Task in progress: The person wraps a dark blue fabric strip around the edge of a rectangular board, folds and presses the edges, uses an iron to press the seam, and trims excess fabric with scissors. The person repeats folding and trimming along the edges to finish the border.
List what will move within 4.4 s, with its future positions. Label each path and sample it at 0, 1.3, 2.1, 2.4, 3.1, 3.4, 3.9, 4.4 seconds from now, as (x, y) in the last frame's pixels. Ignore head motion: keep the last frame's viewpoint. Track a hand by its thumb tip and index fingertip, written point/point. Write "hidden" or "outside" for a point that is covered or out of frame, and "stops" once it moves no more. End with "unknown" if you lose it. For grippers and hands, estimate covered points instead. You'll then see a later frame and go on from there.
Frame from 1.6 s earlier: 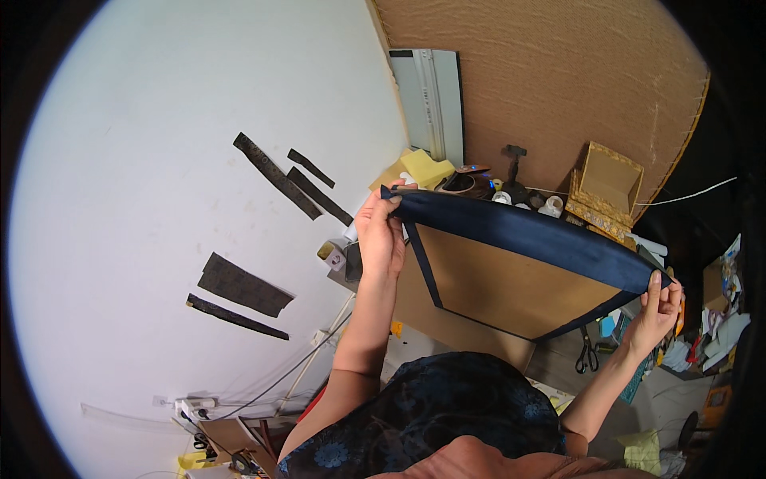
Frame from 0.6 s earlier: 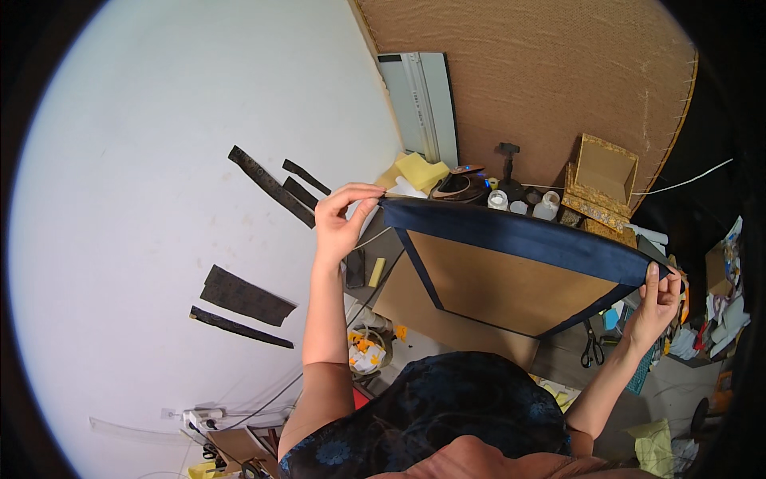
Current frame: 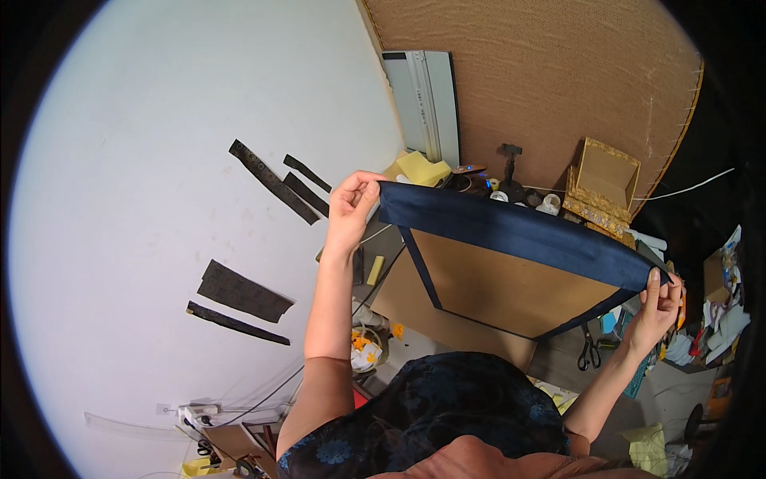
brown board with dark blue fabric border: (515, 267) (522, 272) (537, 275) (540, 277) (547, 275) stops
left hand: (386, 188)/(382, 172) (424, 241)/(429, 214) (446, 247)/(451, 222) (453, 253)/(465, 229) (479, 267)/(500, 235) (506, 272)/(529, 243) (512, 273)/(530, 244) (524, 279)/(539, 246)
right hand: (656, 273)/(662, 273) (650, 277)/(659, 275) (648, 274)/(656, 275) (645, 278)/(655, 277) (645, 270)/(654, 269) (645, 270)/(650, 280) (654, 272)/(656, 284) (653, 270)/(656, 289)

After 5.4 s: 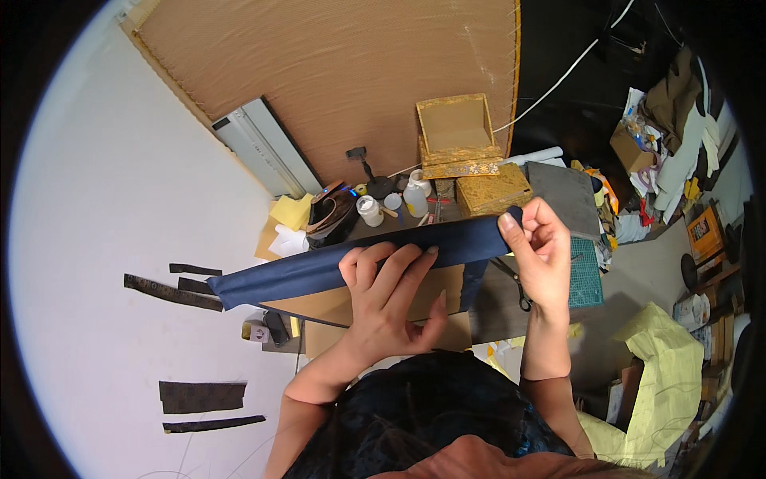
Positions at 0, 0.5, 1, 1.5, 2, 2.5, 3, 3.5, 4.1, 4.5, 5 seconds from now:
brown board with dark blue fabric border: (371, 285) (383, 288) (379, 293) (370, 293) (354, 286) (374, 283) (373, 282) (350, 281) stops
left hand: (434, 298)/(431, 255) (474, 294)/(479, 245) (477, 292)/(482, 244) (474, 287)/(486, 243) (450, 287)/(465, 234) (386, 246)/(359, 233) (387, 240)/(362, 222) (334, 255)/(314, 242) (316, 261)/(300, 257) (315, 267)/(303, 257) (319, 261)/(299, 255)
right hand: (501, 217)/(519, 233) (500, 221)/(514, 234) (502, 219)/(515, 233) (501, 216)/(517, 227) (496, 215)/(493, 213) (492, 224)/(491, 210) (474, 221)/(478, 209) (468, 220)/(463, 192) (505, 187)/(483, 173) (489, 211)/(478, 178) (467, 236)/(460, 206)

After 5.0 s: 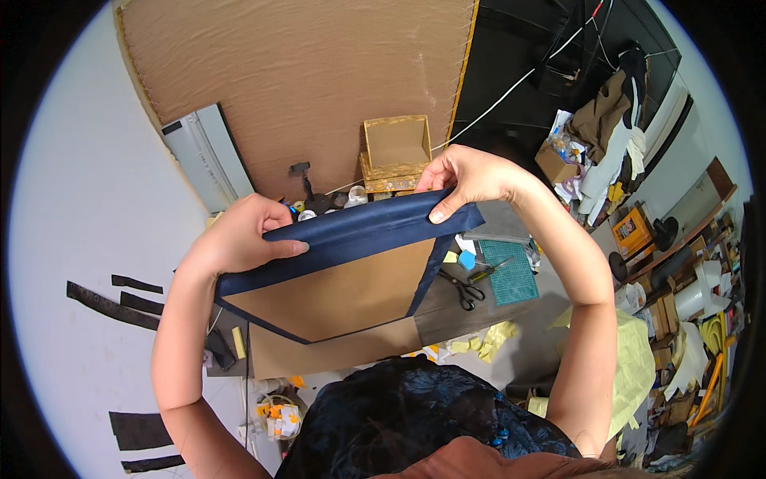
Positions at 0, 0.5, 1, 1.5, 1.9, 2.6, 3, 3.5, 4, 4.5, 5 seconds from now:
brown board with dark blue fabric border: (335, 271) (333, 276) (329, 274) (302, 329) (281, 317) (274, 313) (263, 298) (245, 314) (240, 317) (235, 326) (223, 337)
black and copper iron: (268, 222) (268, 222) (268, 222) (268, 222) (260, 228) (243, 156) (265, 165) (255, 216) (187, 277) (138, 308) (124, 314)
left hand: (301, 250)/(278, 245) (406, 231)/(375, 219) (164, 303)/(180, 261) (204, 361)/(208, 359) (171, 350)/(178, 352) (182, 353)/(167, 345) (178, 328)/(157, 319) (183, 335)/(168, 325) (191, 332)/(176, 325) (194, 329)/(174, 316) (194, 336)/(178, 323)
right hand: (437, 223)/(425, 201) (422, 224)/(424, 201) (424, 224)/(421, 198) (367, 191)/(364, 199) (281, 216)/(272, 209) (262, 141)/(262, 126) (341, 151)/(334, 90) (290, 204)/(296, 152) (229, 258)/(216, 204) (149, 294)/(144, 243) (114, 299)/(114, 257)

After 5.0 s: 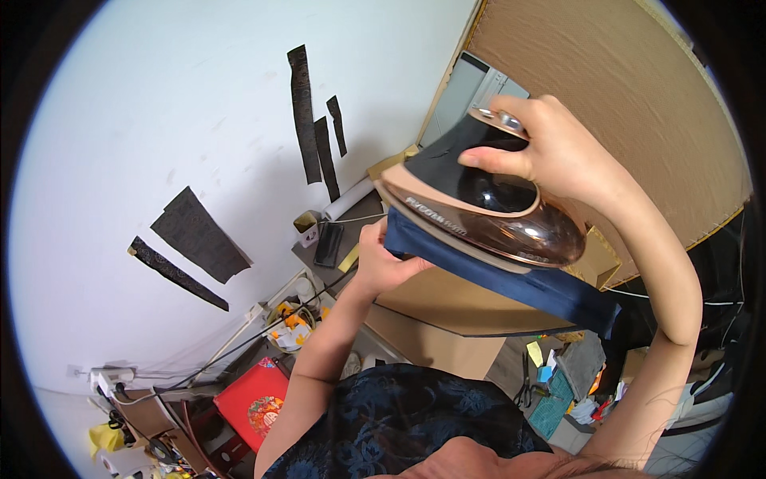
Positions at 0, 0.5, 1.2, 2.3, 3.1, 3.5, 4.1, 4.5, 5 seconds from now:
brown board with dark blue fabric border: (473, 293) (467, 294) (466, 291) (463, 291) (462, 309) (452, 310) (417, 302) (373, 308) (390, 262)
black and copper iron: (481, 195) (493, 216) (501, 207) (636, 299) (453, 200) (446, 207) (445, 210) (465, 205) (465, 205)
left hand: (438, 259)/(426, 229) (439, 260)/(427, 229) (434, 257)/(421, 228) (369, 246)/(348, 207) (364, 223)/(354, 226) (364, 224)/(351, 227) (321, 211)/(324, 215) (312, 194)/(310, 186) (312, 187)/(299, 176)
right hand: (468, 162)/(495, 132) (496, 196)/(528, 161) (491, 181)/(516, 145) (644, 284)/(651, 276) (462, 200)/(466, 192) (463, 206)/(458, 188) (463, 199)/(460, 192) (487, 281)/(487, 279) (504, 405)/(517, 402)

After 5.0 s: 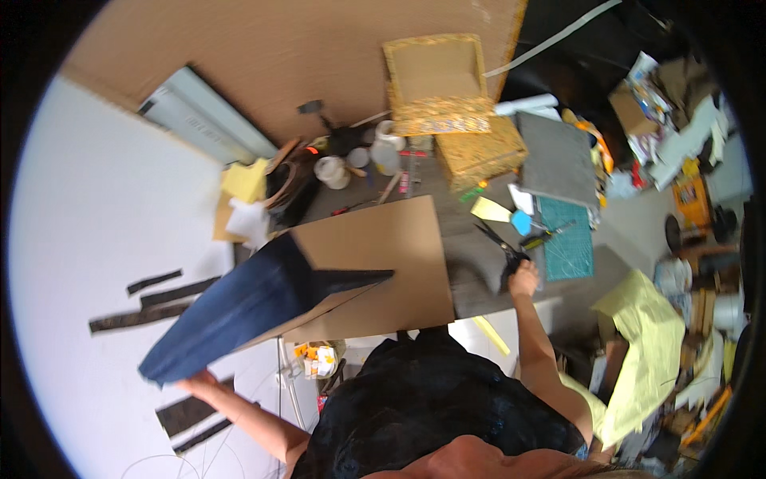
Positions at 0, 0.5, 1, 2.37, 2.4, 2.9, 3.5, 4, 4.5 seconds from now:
brown board with dark blue fabric border: (263, 309) (268, 280) (257, 299) (454, 405) (452, 410) (404, 458) (370, 441) (364, 440) (394, 441)
large black scissors: (509, 251) (488, 250) (381, 222) (573, 474) (564, 477) outside outside (496, 460) (478, 462)
left hand: (166, 367)/(165, 353) (176, 351)/(182, 344) (174, 347)/(178, 335) (359, 393)/(369, 370) (360, 388)/(373, 365) outside/(415, 477) (381, 468)/(392, 469) (348, 437)/(373, 433) (349, 447)/(372, 437)
right hand: (514, 276)/(525, 262) (482, 271)/(493, 263) (339, 270)/(369, 251) (545, 452)/(566, 452) (537, 457)/(556, 459) outside outside (473, 458)/(482, 457) (450, 456)/(466, 459)

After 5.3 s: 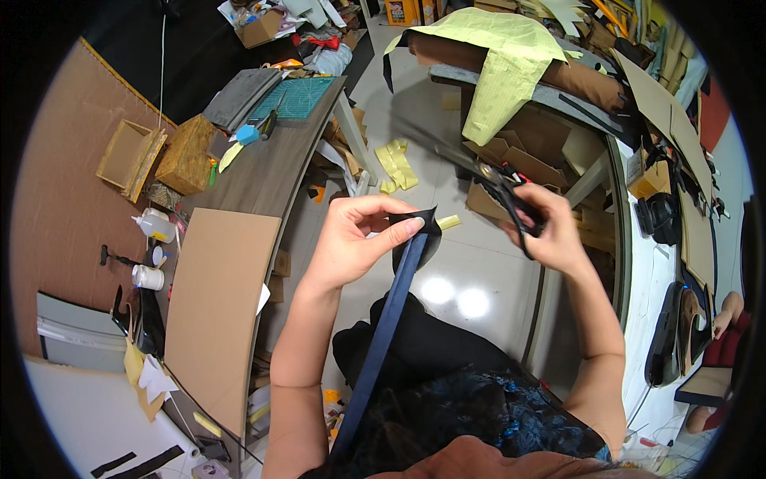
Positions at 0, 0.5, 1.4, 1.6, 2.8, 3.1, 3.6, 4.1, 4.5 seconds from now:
large black scissors: (488, 176) (524, 247) (497, 249) (500, 247) (506, 251) (505, 253) (510, 251) (512, 250) (520, 241)
left hand: (418, 226)/(419, 219) (410, 224)/(409, 216) (409, 218)/(407, 214) (409, 218)/(405, 213) (407, 220)/(404, 216) (408, 221)/(404, 214) (408, 219)/(405, 214) (409, 218)/(407, 217) (416, 221)/(412, 216)
right hand: (506, 226)/(510, 206) (546, 290)/(550, 257) (529, 286)/(530, 254) (532, 286)/(532, 254) (537, 288)/(536, 258) (537, 287)/(535, 261) (540, 287)/(542, 257) (549, 285)/(544, 260) (559, 278)/(556, 247)

